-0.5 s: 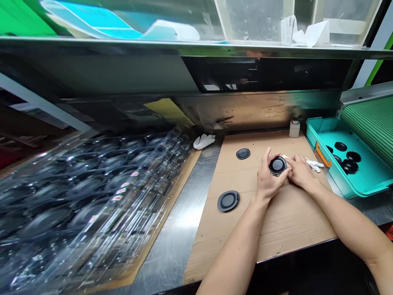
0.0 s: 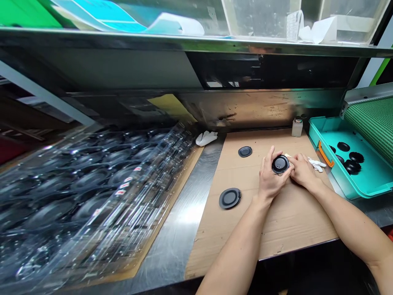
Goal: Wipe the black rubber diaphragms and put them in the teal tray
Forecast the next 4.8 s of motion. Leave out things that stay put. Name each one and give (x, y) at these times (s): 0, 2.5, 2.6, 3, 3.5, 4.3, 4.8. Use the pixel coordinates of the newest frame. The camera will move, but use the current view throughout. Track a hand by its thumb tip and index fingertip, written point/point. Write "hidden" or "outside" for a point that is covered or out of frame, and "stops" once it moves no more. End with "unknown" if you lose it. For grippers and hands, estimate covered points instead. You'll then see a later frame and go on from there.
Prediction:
black rubber diaphragm: hidden outside outside outside (336, 123) (273, 162) (277, 163)
round cream wiping pad: (288, 157) (283, 161) hidden hidden hidden (278, 158) (289, 153)
right hand: (290, 166)/(286, 160) (281, 167)/(284, 164) unknown

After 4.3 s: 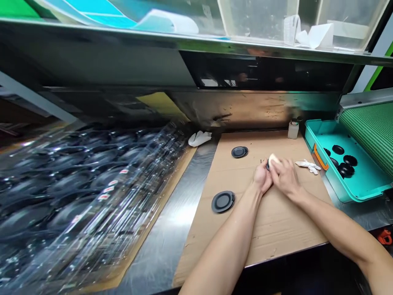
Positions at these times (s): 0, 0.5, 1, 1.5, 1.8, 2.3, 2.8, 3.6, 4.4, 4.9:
black rubber diaphragm: (268, 165) (272, 165) (274, 163) (274, 169) (272, 167) (268, 164) (273, 172) (277, 175) (276, 174) (262, 165)
round cream wiping pad: (273, 161) (284, 156) (275, 172) (281, 157) (286, 159) (285, 172) hidden hidden hidden (288, 172)
left hand: (267, 158)/(275, 157) (265, 158)/(274, 156) (270, 158)/(278, 159) (269, 159)/(275, 161) (265, 159)/(274, 159) (262, 160)/(268, 154) (266, 154)/(278, 164) (274, 159)/(285, 177) (273, 159)/(281, 175) (257, 160)/(268, 157)
right hand: (272, 166)/(270, 161) (281, 161)/(284, 150) (275, 169)/(275, 168) (279, 161)/(281, 159) (286, 159)/(288, 155) (292, 161)/(292, 160) (279, 164)/(278, 165) (278, 169)/(278, 170) (281, 168)/(280, 170) (287, 166)/(289, 161)

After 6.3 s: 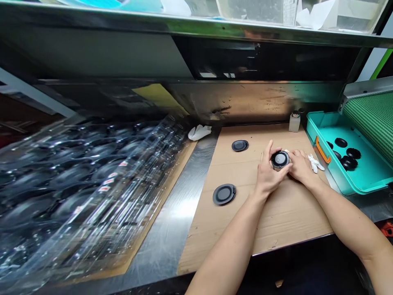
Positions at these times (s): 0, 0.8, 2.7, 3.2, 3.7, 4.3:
black rubber diaphragm: (280, 159) (273, 170) hidden hidden hidden hidden
black rubber diaphragm: hidden hidden (323, 145) (262, 154) (271, 156) (274, 158)
round cream wiping pad: (288, 153) (288, 157) hidden (281, 169) (284, 170) hidden
left hand: (291, 166)/(274, 141) (285, 175)/(281, 166) (331, 149)/(321, 138) (255, 147)/(267, 149) (265, 151)/(271, 148) (269, 150)/(277, 148)
right hand: (287, 162)/(285, 155) (285, 160)/(285, 153) (283, 163)/(281, 159) (282, 161)/(283, 160) (283, 151)/(285, 150) (276, 155)/(275, 153)

